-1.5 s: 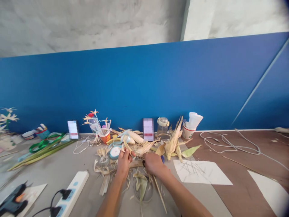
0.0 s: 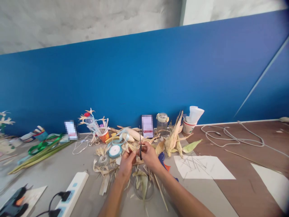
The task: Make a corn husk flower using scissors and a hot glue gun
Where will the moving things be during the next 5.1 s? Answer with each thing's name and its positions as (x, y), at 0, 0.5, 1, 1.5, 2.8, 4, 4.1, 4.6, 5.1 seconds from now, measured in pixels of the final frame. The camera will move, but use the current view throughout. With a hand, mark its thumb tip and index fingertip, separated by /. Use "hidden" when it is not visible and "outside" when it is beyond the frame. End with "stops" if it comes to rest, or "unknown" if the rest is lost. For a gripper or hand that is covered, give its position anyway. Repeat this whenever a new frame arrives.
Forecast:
black-handled scissors: (140, 146) (143, 147) (134, 162) (132, 159) (132, 160) (143, 152) (144, 149) stops
small corn husk flower: (131, 149) (122, 148) (121, 149) (123, 148) (124, 148) (126, 145) (128, 146) (128, 149) (136, 152)
left hand: (136, 150)/(135, 153) (127, 147)/(122, 152) (124, 147)/(119, 152) (125, 147)/(123, 151) (128, 147)/(125, 154) (130, 147)/(128, 150) (132, 148)/(131, 151) (137, 150)/(135, 150) (139, 152)/(135, 154)
right hand: (136, 151)/(138, 144) (138, 151)/(139, 146) (133, 165)/(131, 160) (134, 167)/(133, 160) (134, 166)/(132, 162) (138, 152)/(139, 151) (139, 152)/(140, 146) stops

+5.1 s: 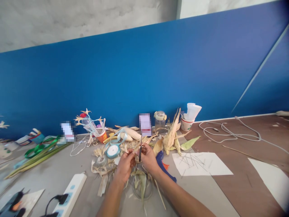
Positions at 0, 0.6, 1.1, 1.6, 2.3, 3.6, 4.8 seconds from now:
black-handled scissors: (140, 149) (143, 149) (139, 153) (136, 158) (137, 156) (143, 150) (140, 153)
small corn husk flower: (134, 152) (122, 147) (122, 148) (123, 147) (125, 149) (123, 150) (122, 148)
left hand: (137, 151)/(134, 153) (127, 148)/(123, 150) (125, 148)/(123, 149) (127, 149)/(124, 151) (129, 152)/(127, 152) (131, 153)/(128, 153) (130, 148)/(126, 154)

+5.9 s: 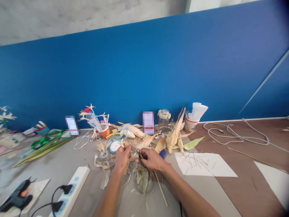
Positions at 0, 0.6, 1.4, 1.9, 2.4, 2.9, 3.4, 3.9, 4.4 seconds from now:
left hand: (131, 145)/(129, 149) (130, 143)/(128, 148) (128, 143)/(126, 141) (128, 142)/(128, 147) (128, 143)/(128, 148) stops

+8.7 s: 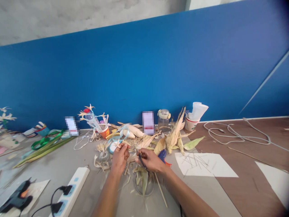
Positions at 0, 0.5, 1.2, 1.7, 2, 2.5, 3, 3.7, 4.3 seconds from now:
left hand: (128, 144)/(125, 147) (128, 144)/(125, 147) (130, 144)/(127, 147) (130, 144)/(127, 148) (130, 144)/(127, 148) (130, 145)/(127, 149) (129, 145)/(125, 149) (130, 147)/(126, 150) (131, 149)/(128, 153)

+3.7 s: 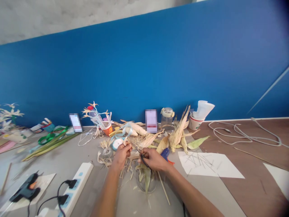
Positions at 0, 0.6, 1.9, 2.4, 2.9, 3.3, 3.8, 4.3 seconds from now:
black-handled scissors: (140, 152) (140, 152) (140, 160) (142, 161) stops
small corn husk flower: (126, 142) (128, 143) (128, 142) (131, 144) (139, 145) (136, 140) (136, 142) (140, 143)
left hand: (133, 144)/(129, 148) (134, 146)/(131, 150) (135, 142)/(134, 147) (136, 143)/(135, 148) (141, 146)/(140, 149) (136, 143)/(139, 142) (139, 145)/(140, 147) (137, 143)/(138, 147)
right hand: (140, 161)/(141, 159) (139, 160)/(141, 159) (141, 166)/(141, 156) (143, 151)/(142, 148) (144, 145)/(144, 145) (154, 137)/(155, 125) (149, 147)/(145, 150) (148, 144)/(143, 145)

